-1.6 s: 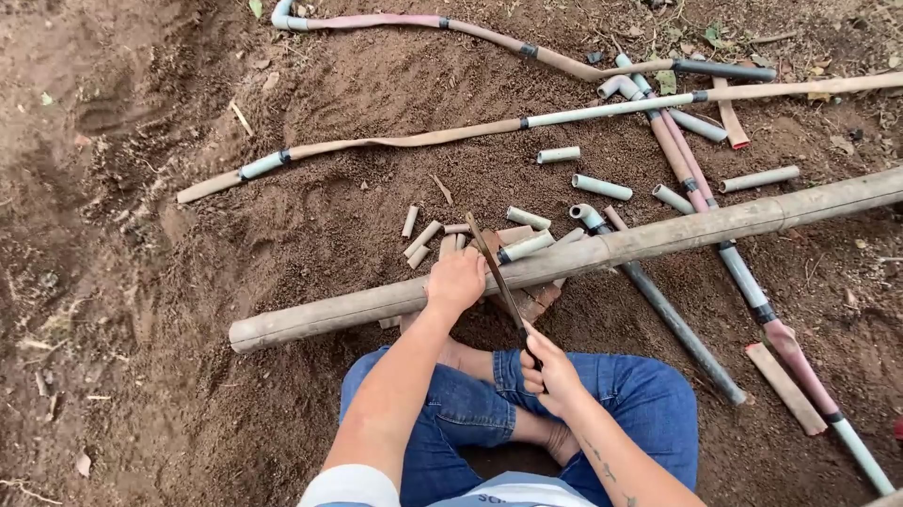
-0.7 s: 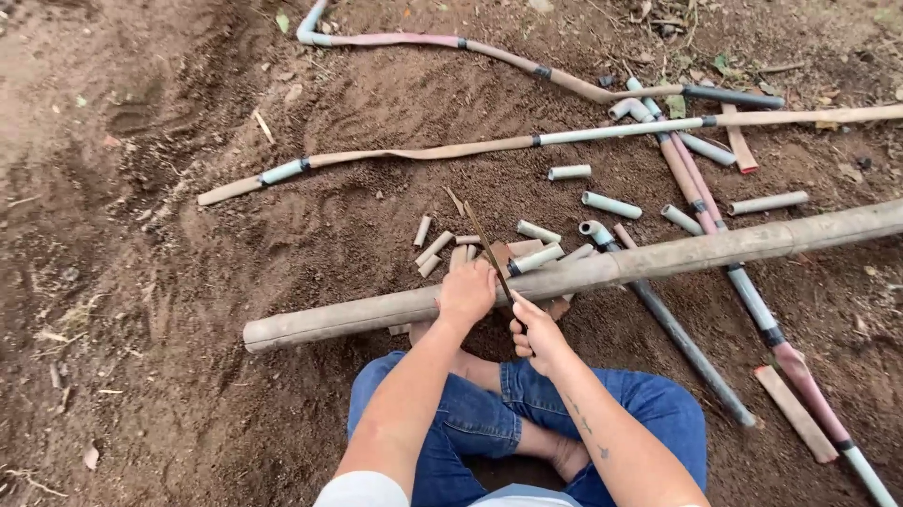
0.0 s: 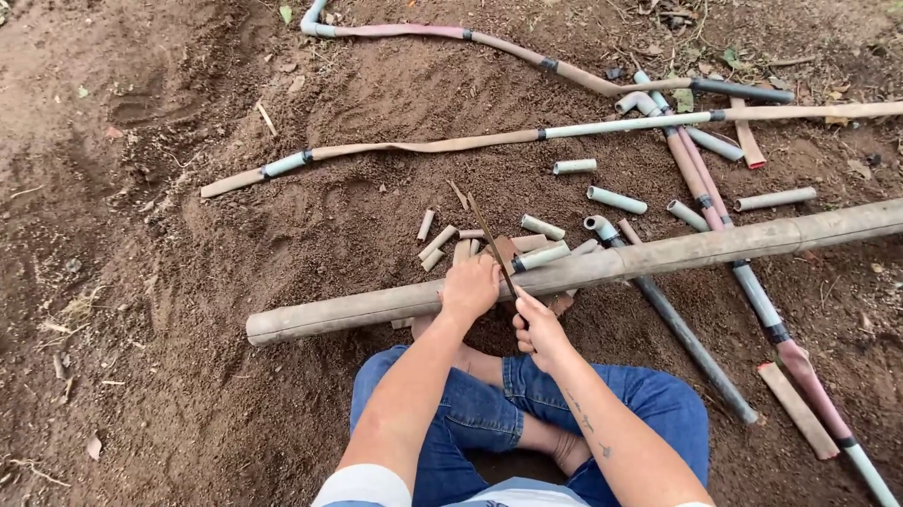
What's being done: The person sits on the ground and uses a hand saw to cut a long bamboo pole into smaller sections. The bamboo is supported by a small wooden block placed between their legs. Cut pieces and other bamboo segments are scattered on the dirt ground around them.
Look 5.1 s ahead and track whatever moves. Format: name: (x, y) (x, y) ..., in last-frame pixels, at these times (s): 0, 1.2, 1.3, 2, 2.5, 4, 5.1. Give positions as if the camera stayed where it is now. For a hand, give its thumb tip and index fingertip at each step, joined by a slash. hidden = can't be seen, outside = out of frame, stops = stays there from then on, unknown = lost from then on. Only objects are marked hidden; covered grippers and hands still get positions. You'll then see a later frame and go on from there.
hand saw with black handle: (501, 266) (505, 274) (510, 280) (512, 285) (505, 275) (511, 286) (514, 292)
right hand: (521, 300)/(516, 285) (527, 312)/(522, 296) (532, 321)/(526, 305) (541, 335)/(535, 321) (526, 316)/(520, 304) (531, 324)/(523, 308) (538, 340)/(532, 323)

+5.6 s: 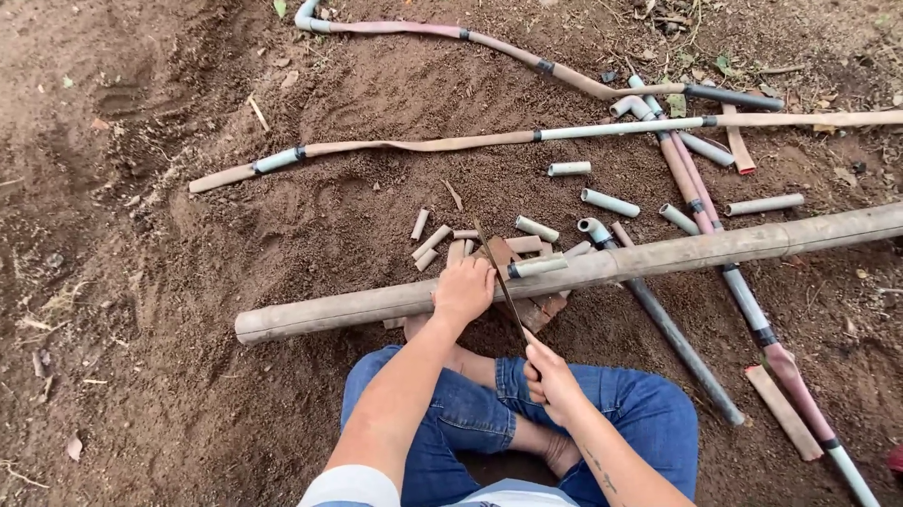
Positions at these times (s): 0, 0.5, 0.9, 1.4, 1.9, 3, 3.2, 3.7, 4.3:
hand saw with black handle: (506, 296) (495, 282) (484, 261) (497, 269) (494, 269) (497, 267) (497, 267) (493, 260) (495, 279)
short pale green pipe with black tape and tan hose end: (525, 269) (514, 255) (511, 257) stops
left hand: (491, 270)/(480, 274) (482, 258)/(469, 262) (483, 261)/(469, 264) (482, 257)/(468, 261) (483, 268)/(470, 261) (481, 270)/(477, 262) (478, 275)/(477, 262) (477, 270)/(476, 266) (471, 271)/(471, 269)
right hand: (528, 349)/(522, 329) (518, 330)/(510, 312) (504, 307)/(498, 291) (522, 330)/(516, 311) (521, 322)/(515, 307) (523, 322)/(518, 305) (524, 322)/(519, 305) (520, 318)/(514, 301) (524, 328)/(517, 312)

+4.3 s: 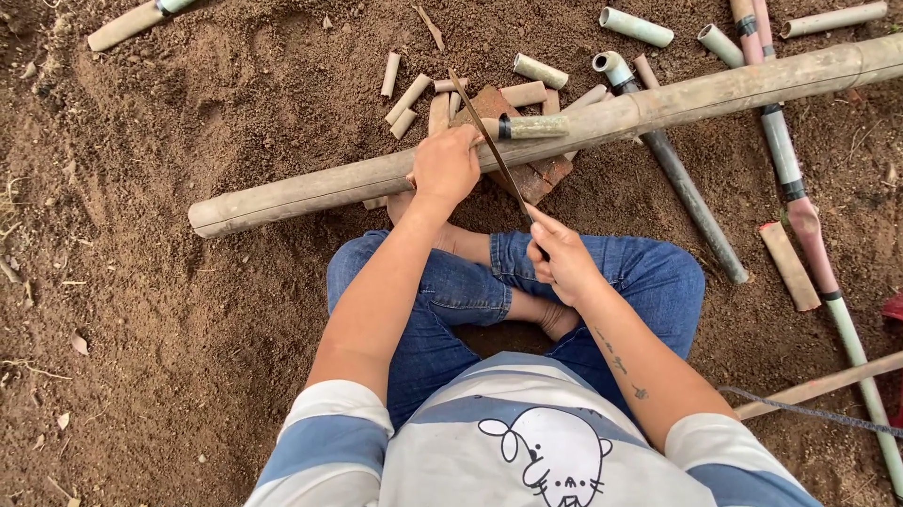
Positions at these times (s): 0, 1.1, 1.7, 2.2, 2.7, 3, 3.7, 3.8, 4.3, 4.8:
hand saw with black handle: (501, 162) (481, 125) (482, 127) (480, 126) (485, 128) (500, 159) (499, 156) (498, 152) (503, 166) (487, 162)
right hand: (535, 223)/(527, 201) (511, 186)/(503, 166) (508, 186)/(504, 165) (505, 173)/(499, 154) (515, 184)/(502, 167) (535, 221)/(523, 201) (534, 222)/(525, 203) (529, 213)/(520, 194) (530, 225)/(525, 205) (499, 188)/(495, 174)

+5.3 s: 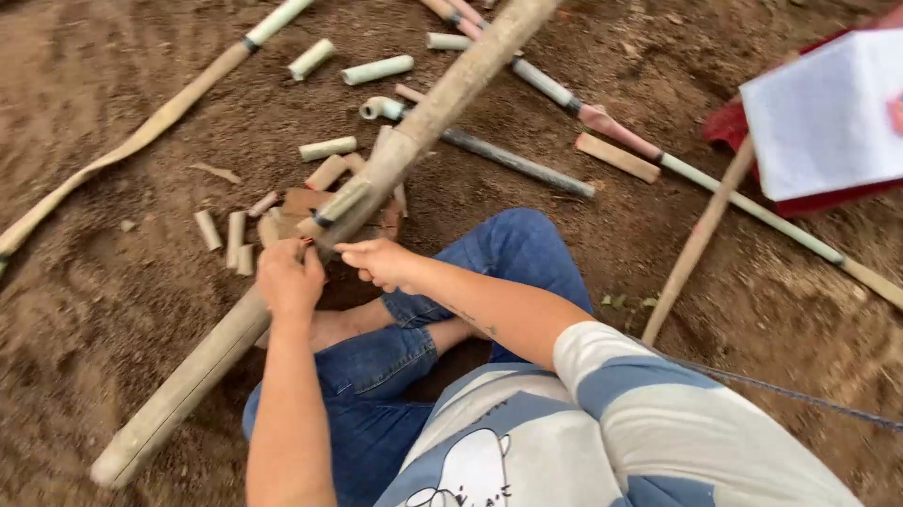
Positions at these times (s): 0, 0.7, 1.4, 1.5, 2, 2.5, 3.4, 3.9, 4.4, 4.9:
hand saw with black handle: (325, 245) (299, 230) (316, 236) (330, 239) (333, 241) (345, 212) (353, 211) (353, 205) (306, 198) (304, 211)
short pale green pipe with black tape and tan hose end: (329, 214) (333, 202) (324, 198) (328, 198) (325, 199) (353, 186) (378, 196) (330, 197) (346, 209) (347, 216)
left hand: (310, 250)/(305, 253) (312, 235)/(310, 232) (306, 235)/(303, 234) (311, 234)/(307, 236) (310, 235)/(308, 229) (340, 224)/(336, 223) (348, 247)/(324, 234) (307, 248)/(284, 243) (304, 248)/(292, 241) (309, 244)/(293, 244)
right hand: (346, 254)/(336, 246) (352, 251)/(342, 240) (382, 267)/(371, 255) (393, 268)/(381, 258) (392, 268)/(381, 257) (391, 238)/(384, 227) (409, 242)/(398, 243) (407, 254)/(397, 254) (384, 244)/(369, 236) (375, 247)/(359, 234)

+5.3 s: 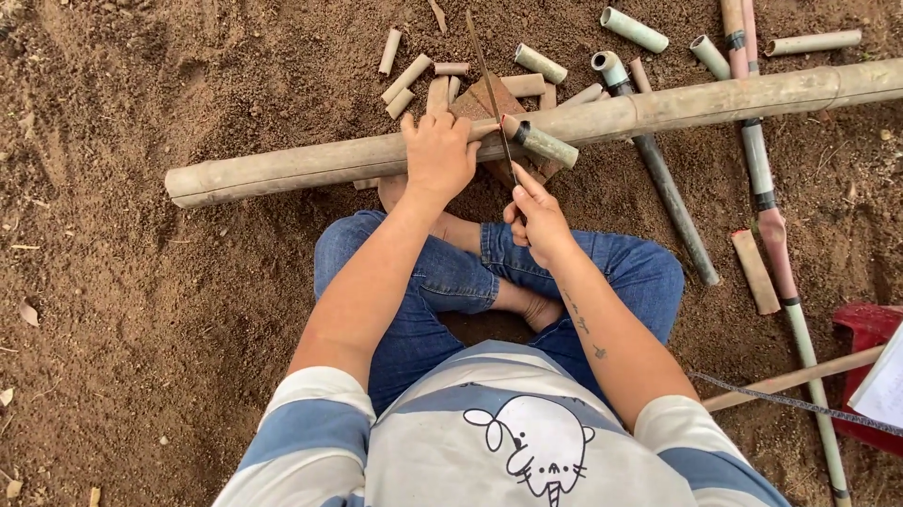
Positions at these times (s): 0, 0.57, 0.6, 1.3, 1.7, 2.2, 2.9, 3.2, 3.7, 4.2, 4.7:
hand saw with black handle: (497, 115) (496, 121) (496, 116) (498, 131) (506, 151) (507, 135) (503, 124) (507, 145) (507, 136) (497, 117) (492, 103)
short pale green pipe with black tape and tan hose end: (529, 135) (526, 128) (527, 128) (528, 116) (527, 115) (535, 130) (537, 144) (532, 125) (533, 131) (530, 136) (528, 129)
left hand: (475, 146)/(463, 132) (478, 128)/(484, 127) (479, 129)/(486, 129) (485, 130)/(487, 127) (486, 124)/(479, 123) (495, 139)/(500, 134) (498, 139)/(497, 135) (492, 129)/(489, 128) stops
right hand: (519, 187)/(514, 163) (522, 183)/(513, 159) (522, 175)/(512, 153) (516, 187)/(507, 165) (532, 222)/(523, 196) (533, 183)/(526, 165) (524, 173)/(517, 156) (530, 213)/(523, 191) (530, 204)/(522, 180) (519, 174)/(513, 154) (512, 157)/(505, 139)

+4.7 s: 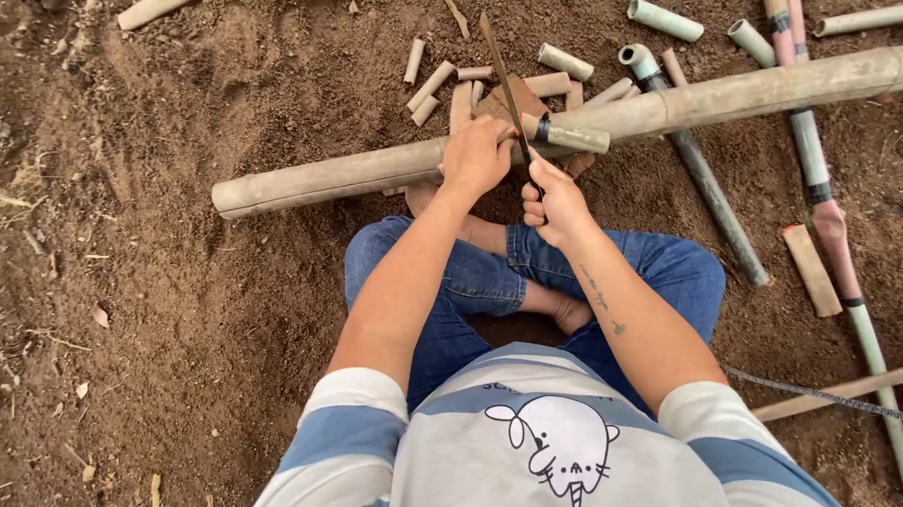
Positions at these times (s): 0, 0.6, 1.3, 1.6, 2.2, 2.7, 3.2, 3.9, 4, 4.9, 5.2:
hand saw with black handle: (514, 110) (521, 116) (528, 135) (524, 122) (522, 126) (527, 136) (524, 127) (518, 118) (520, 120) (527, 135) (547, 127)
short pale green pipe with black tape and tan hose end: (552, 132) (558, 131) (559, 139) (557, 119) (552, 113) (558, 132) (554, 112) (547, 106) (548, 94) (540, 99) (527, 102)
left hand: (511, 139)/(508, 138) (511, 136)/(507, 134) (513, 134)/(505, 138) (512, 137)/(507, 138) (509, 136)/(502, 137) (512, 134)/(503, 135) (512, 125)/(503, 124) (505, 122)/(496, 121) (507, 120)/(498, 119) (493, 127)/(497, 114) (496, 127)/(494, 119)
right hand: (536, 162)/(529, 144) (542, 171)/(536, 150) (550, 206)/(543, 185) (547, 189)/(539, 167) (544, 195)/(537, 175) (551, 215)/(544, 194) (548, 209)/(541, 190) (541, 205)/(535, 183) (540, 197)/(533, 175) (560, 196)/(535, 195) (564, 207)/(550, 194)

